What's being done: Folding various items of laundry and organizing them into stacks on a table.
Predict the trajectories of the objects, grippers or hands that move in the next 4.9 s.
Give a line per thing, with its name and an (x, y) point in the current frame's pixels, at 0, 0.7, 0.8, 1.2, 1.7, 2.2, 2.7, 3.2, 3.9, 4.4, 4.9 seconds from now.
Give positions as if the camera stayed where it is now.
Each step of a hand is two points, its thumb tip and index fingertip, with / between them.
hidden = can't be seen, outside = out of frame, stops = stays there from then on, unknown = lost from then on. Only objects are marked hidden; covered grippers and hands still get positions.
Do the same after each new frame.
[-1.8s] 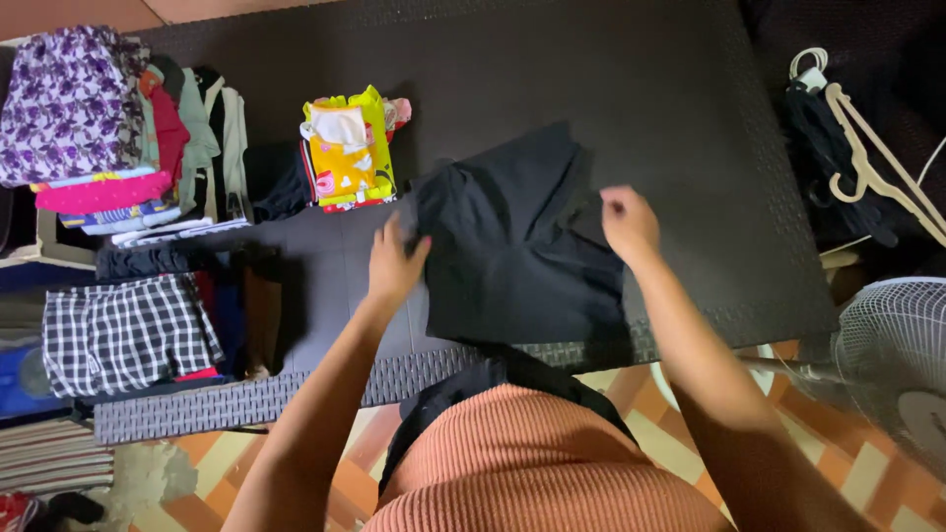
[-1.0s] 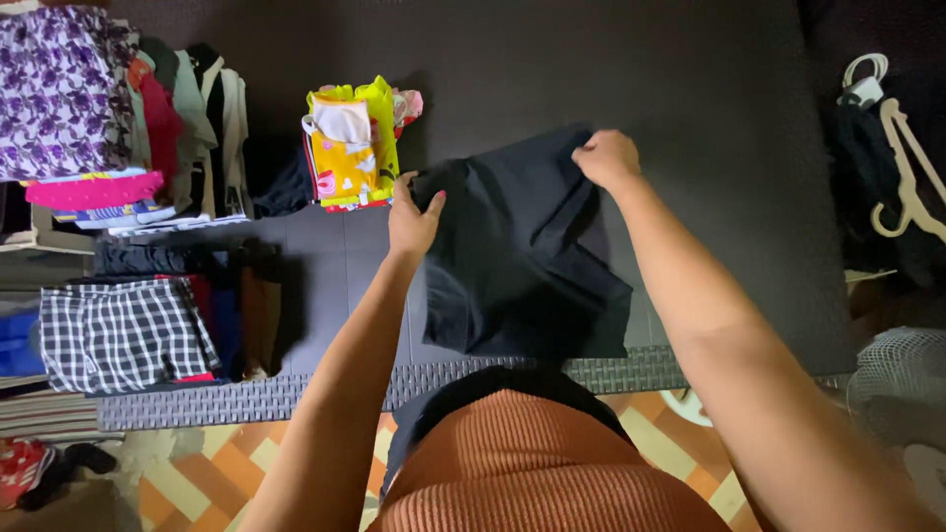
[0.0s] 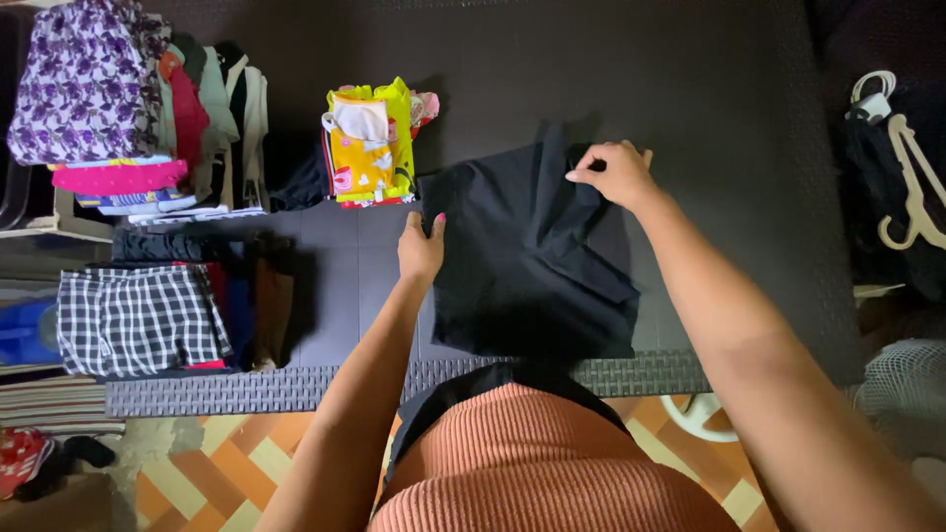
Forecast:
black shorts: (525, 248) (517, 254) (518, 253) (508, 268) (505, 242) (487, 249) (485, 250) (482, 252) (489, 264) (466, 290) (457, 293)
left hand: (442, 216)/(423, 222) (462, 320)/(459, 277) (450, 363)/(468, 321) (426, 325)/(432, 319) (426, 255)/(418, 257) (417, 241)/(387, 229) (415, 252)/(392, 259) (460, 250)/(442, 227) (480, 239)/(472, 203) (434, 316)/(412, 319) (424, 265)/(420, 277)
right hand: (567, 178)/(583, 172) (598, 302)/(608, 274) (590, 350)/(595, 311) (616, 340)/(620, 334) (583, 211)/(589, 209) (556, 216)/(561, 179) (512, 223)/(518, 189) (530, 212)/(473, 220) (530, 263)/(543, 247) (545, 289)/(557, 277) (472, 261)/(483, 259)

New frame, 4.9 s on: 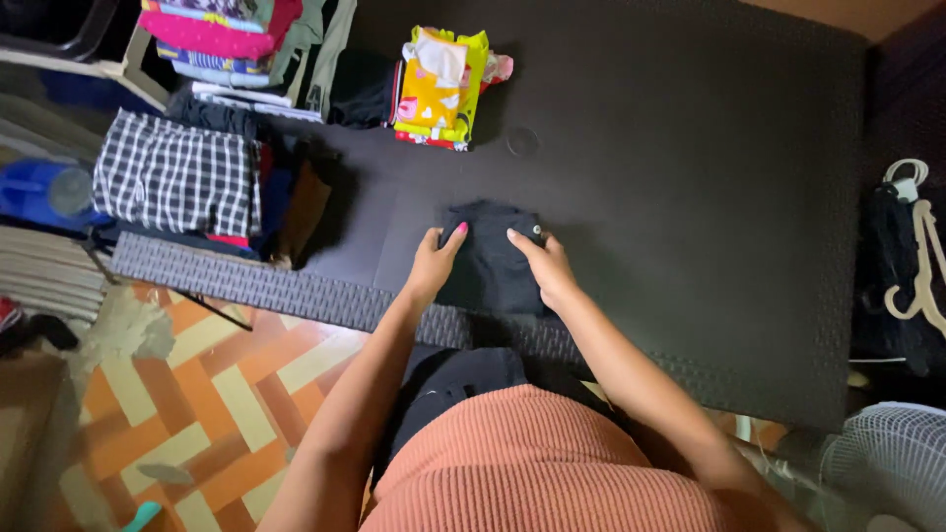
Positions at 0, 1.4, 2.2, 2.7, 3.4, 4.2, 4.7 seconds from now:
black shorts: (492, 259) (190, 197) (412, 181) (677, 143) (699, 158) stops
clothes stack with plaid shorts: (195, 180) (195, 180) (407, 196) (662, 157) (678, 171) stops
small yellow clothes stack: (440, 89) (440, 89) (440, 89) (440, 89) (433, 96) (531, 146) (546, 152)
black underwear with striped waistband: (365, 90) (365, 90) (365, 90) (365, 90) (365, 90) (365, 90) (379, 107)
left hand: (463, 227)/(454, 240) (184, 173)/(182, 159) (364, 161)/(378, 170) (618, 125)/(579, 126) (421, 82)/(379, 73) (519, 143)/(506, 138) (397, 161)/(387, 119)
right hand: (512, 232)/(519, 235) (230, 191)/(250, 146) (463, 166)/(473, 166) (719, 134)/(718, 135) (665, 121)/(694, 95) (606, 197)/(618, 181) (545, 181)/(535, 154)

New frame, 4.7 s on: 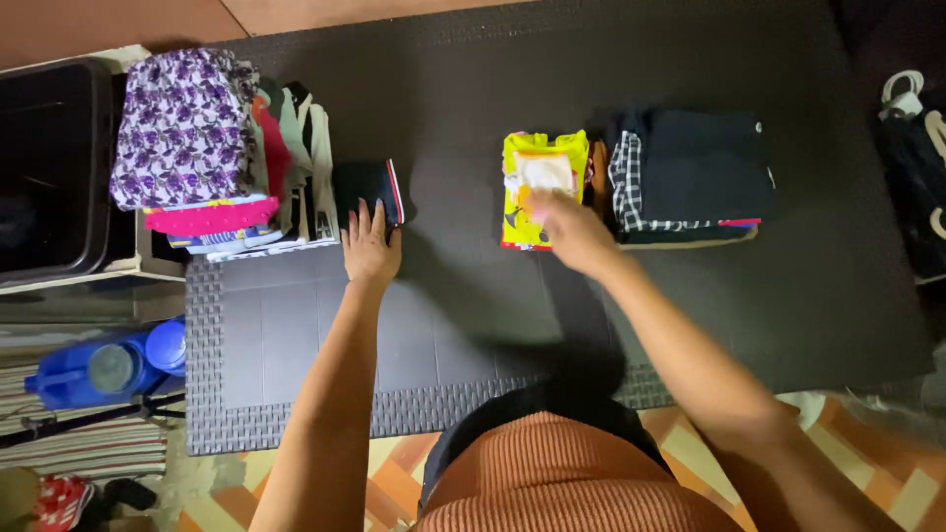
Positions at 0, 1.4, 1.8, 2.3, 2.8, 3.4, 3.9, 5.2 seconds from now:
black underwear with striped waistband: (368, 194) (566, 159) (552, 185) (561, 187) (550, 200) stops
tall clothes stack with purple floral top: (211, 151) (211, 151) (211, 151) (211, 151) (211, 151) (237, 159) (335, 171) (472, 190)
left hand: (396, 233)/(376, 197) (556, 215)/(538, 178) (524, 215)/(510, 183) (514, 207)/(514, 198) (179, 231)/(170, 203) (129, 184)/(200, 169) (282, 202)/(310, 186) (396, 245)/(409, 233)
right hand: (548, 222)/(532, 199) (576, 162)/(565, 140) (560, 181)/(558, 164) (521, 206)/(529, 163) (420, 171)/(431, 147) (303, 136)/(294, 160) (347, 173)/(330, 178) (444, 186)/(456, 134)

